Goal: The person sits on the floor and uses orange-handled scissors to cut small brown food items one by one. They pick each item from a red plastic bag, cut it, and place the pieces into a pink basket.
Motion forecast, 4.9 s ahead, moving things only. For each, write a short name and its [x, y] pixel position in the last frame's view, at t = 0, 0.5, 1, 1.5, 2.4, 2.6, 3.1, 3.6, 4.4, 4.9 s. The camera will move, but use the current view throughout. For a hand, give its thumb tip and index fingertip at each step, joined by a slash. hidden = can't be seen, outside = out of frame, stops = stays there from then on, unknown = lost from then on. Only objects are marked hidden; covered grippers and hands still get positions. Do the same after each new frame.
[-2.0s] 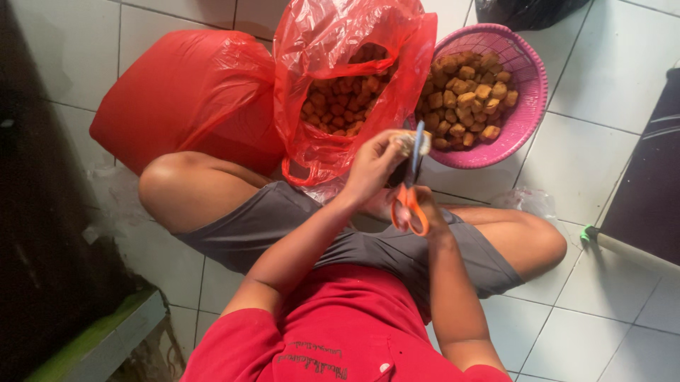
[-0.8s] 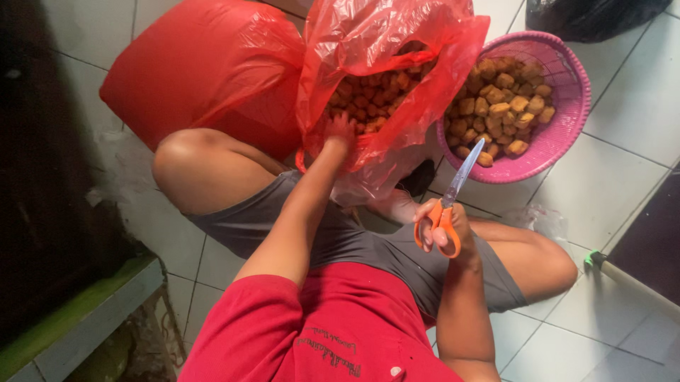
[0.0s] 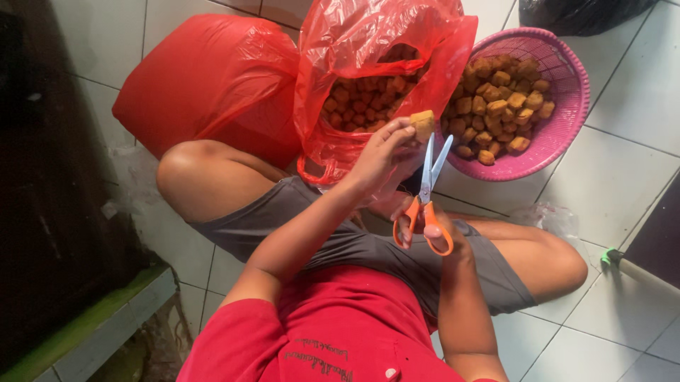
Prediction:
orange-handled scissors: [425, 196] [422, 205] [425, 202] [420, 201] [427, 216] [430, 207] [423, 200] [429, 189] [428, 204] [419, 199]
fried tofu cube: [422, 124] [431, 132] [437, 166] [431, 163] [498, 122] hidden hidden hidden hidden hidden
fried tofu cube: hidden hidden hidden hidden hidden hidden hidden [404, 110] [434, 155] [417, 157]
left hand: [409, 130]/[417, 126] [418, 135]/[428, 138] [431, 166]/[445, 170] [441, 173]/[440, 161] [422, 106]/[425, 99] [355, 107]/[353, 89] [343, 93]/[343, 80] [402, 117]/[403, 109] [431, 164]/[434, 156] [413, 150]/[420, 155]
right hand: [432, 228]/[398, 216] [436, 229]/[393, 227] [408, 229]/[400, 221] [406, 219]/[405, 214] [422, 249]/[402, 237] [427, 247]/[405, 232] [413, 238]/[403, 226] [432, 229]/[401, 213] [448, 229]/[397, 226] [421, 238]/[398, 219]

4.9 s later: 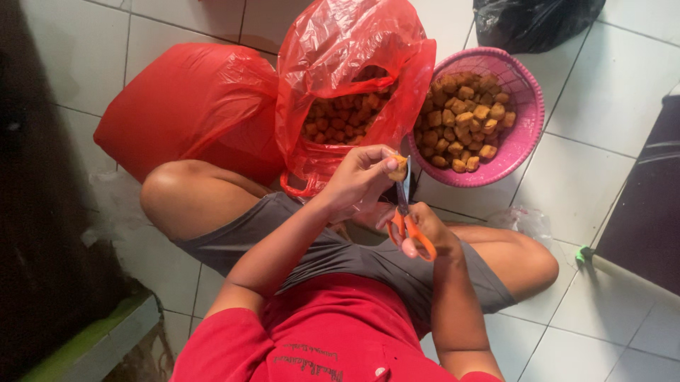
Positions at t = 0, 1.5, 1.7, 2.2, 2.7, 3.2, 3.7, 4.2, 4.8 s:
orange-handled scissors: [403, 208] [414, 205] [433, 202] [413, 202] [406, 203] [409, 212] [405, 210] [396, 220] [402, 214]
fried tofu cube: [397, 168] [426, 126] hidden hidden hidden hidden hidden hidden hidden
fried tofu cube: hidden hidden hidden hidden [403, 120] [424, 156] [420, 173] [441, 125] hidden
left hand: [394, 161]/[401, 166] [422, 139]/[414, 117] [365, 125]/[366, 114] [324, 135]/[323, 128] [397, 121]/[403, 115] [421, 155]/[424, 153] [423, 174]/[420, 173] [447, 152]/[433, 117] [331, 132]/[323, 110]
right hand: [407, 244]/[384, 229] [414, 241]/[392, 228] [431, 239]/[407, 224] [409, 235]/[394, 225] [415, 237]/[383, 223] [422, 234]/[379, 233] [388, 238]/[384, 226] [375, 257]/[375, 235] [384, 249]/[380, 233]

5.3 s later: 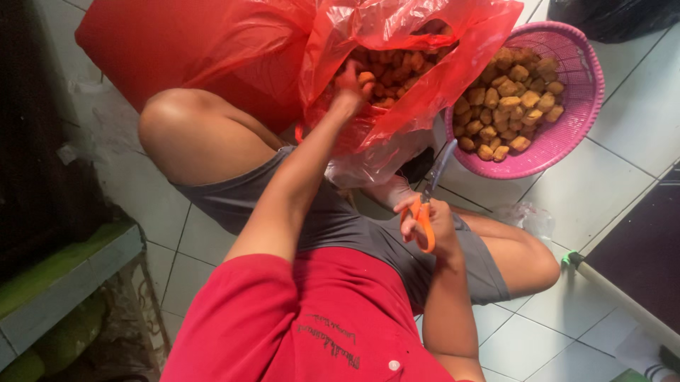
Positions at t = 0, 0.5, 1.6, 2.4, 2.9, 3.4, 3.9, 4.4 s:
orange-handled scissors: [426, 195] [440, 203] [432, 188] [405, 210] [396, 209] [398, 204] [414, 199] [443, 199]
fried tofu cube: [365, 80] [456, 117] [478, 157] [521, 135] stops
fried tofu cube: hidden hidden hidden hidden hidden hidden [347, 97] [436, 108]
left hand: [376, 83]/[367, 67] [456, 115]/[463, 109] [465, 156]/[481, 148] [438, 108]/[445, 100] [352, 98]/[340, 83] [355, 102]/[346, 97] [362, 105]/[348, 91] [439, 117]/[442, 107]
right hand: [405, 225]/[399, 209] [445, 254]/[400, 220] [413, 213]/[406, 200] [391, 253]/[386, 236] [383, 250]/[379, 233] [386, 243]/[382, 229] [398, 232]/[390, 220] [450, 238]/[404, 213]

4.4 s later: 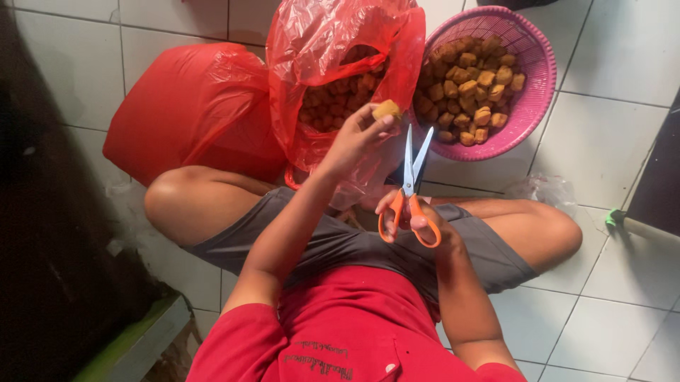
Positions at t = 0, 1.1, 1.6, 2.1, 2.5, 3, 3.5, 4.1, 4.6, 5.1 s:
orange-handled scissors: [409, 189] [409, 197] [408, 192] [410, 186] [400, 201] [423, 188] [429, 183] [414, 187] [410, 193] [414, 208]
fried tofu cube: [387, 112] [417, 150] [416, 154] [412, 145] [446, 113] hidden hidden hidden hidden hidden
fried tofu cube: hidden hidden hidden hidden hidden hidden hidden hidden [384, 119] [416, 157]
left hand: [389, 119]/[394, 110] [407, 148]/[413, 161] [408, 150]/[421, 154] [391, 145]/[413, 143] [437, 133]/[432, 107] [331, 109]/[327, 97] [336, 100]/[340, 81] [332, 124]/[333, 117] [384, 120]/[386, 117] [417, 158]/[424, 155]
right hand: [420, 222]/[383, 212] [406, 234]/[390, 219] [392, 221]/[392, 211] [399, 212]/[389, 198] [396, 227]/[380, 227] [419, 223]/[401, 209] [428, 216]/[409, 207] [408, 219]/[395, 211] [419, 232]/[385, 214] [427, 239]/[389, 229]

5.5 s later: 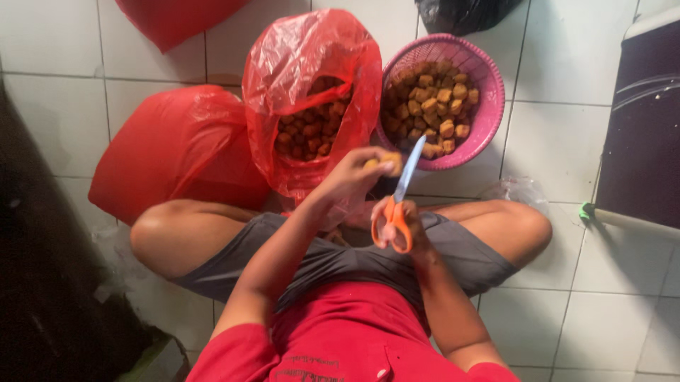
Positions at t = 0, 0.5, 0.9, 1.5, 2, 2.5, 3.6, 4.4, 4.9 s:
orange-handled scissors: [398, 197] [389, 203] [384, 203] [390, 196] [386, 193] [386, 190] [395, 188] [373, 204] [382, 201]
fried tofu cube: [390, 163] [386, 130] [381, 128] [395, 154] [389, 154] [383, 151] hidden hidden hidden
fried tofu cube: hidden hidden hidden hidden hidden hidden hidden [357, 133] [380, 169]
left hand: [392, 165]/[399, 161] [380, 124]/[403, 102] [378, 131]/[380, 97] [392, 154]/[393, 128] [386, 156]/[389, 136] [387, 158]/[386, 143] [318, 138]/[307, 118] [349, 134]/[361, 129] [381, 172]/[387, 168]
right hand: [388, 232]/[376, 218] [398, 240]/[369, 227] [397, 235]/[363, 227] [392, 238]/[370, 216] [369, 225]/[368, 208] [365, 216]/[369, 203] [388, 213]/[378, 209] [372, 217]/[353, 233] [378, 225]/[364, 226]

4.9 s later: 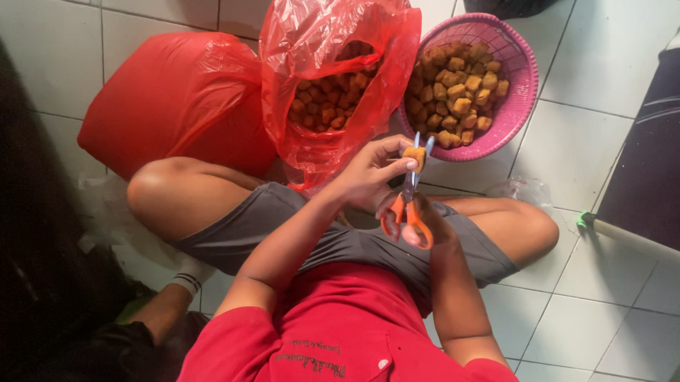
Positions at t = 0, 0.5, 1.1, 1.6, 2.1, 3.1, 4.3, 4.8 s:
orange-handled scissors: [408, 193] [407, 187] [402, 177] [445, 174] [418, 176] [403, 206] [400, 187] [436, 193]
fried tofu cube: [413, 159] [413, 156] [383, 128] hidden hidden hidden hidden hidden
fried tofu cube: hidden hidden hidden hidden hidden [415, 155] [391, 132] hidden
left hand: [414, 163]/[420, 159] [423, 168]/[429, 148] [392, 128]/[390, 122] [351, 105]/[347, 91] [341, 118]/[334, 111] [406, 145]/[414, 153] [392, 130]/[398, 122] [345, 96]/[341, 84]
right hand: [401, 218]/[384, 216] [388, 216]/[390, 206] [390, 194]/[384, 192] [427, 193]/[418, 184] [390, 211]/[391, 189] [419, 229]/[374, 228] [392, 211]/[383, 212] [435, 234]/[410, 218]

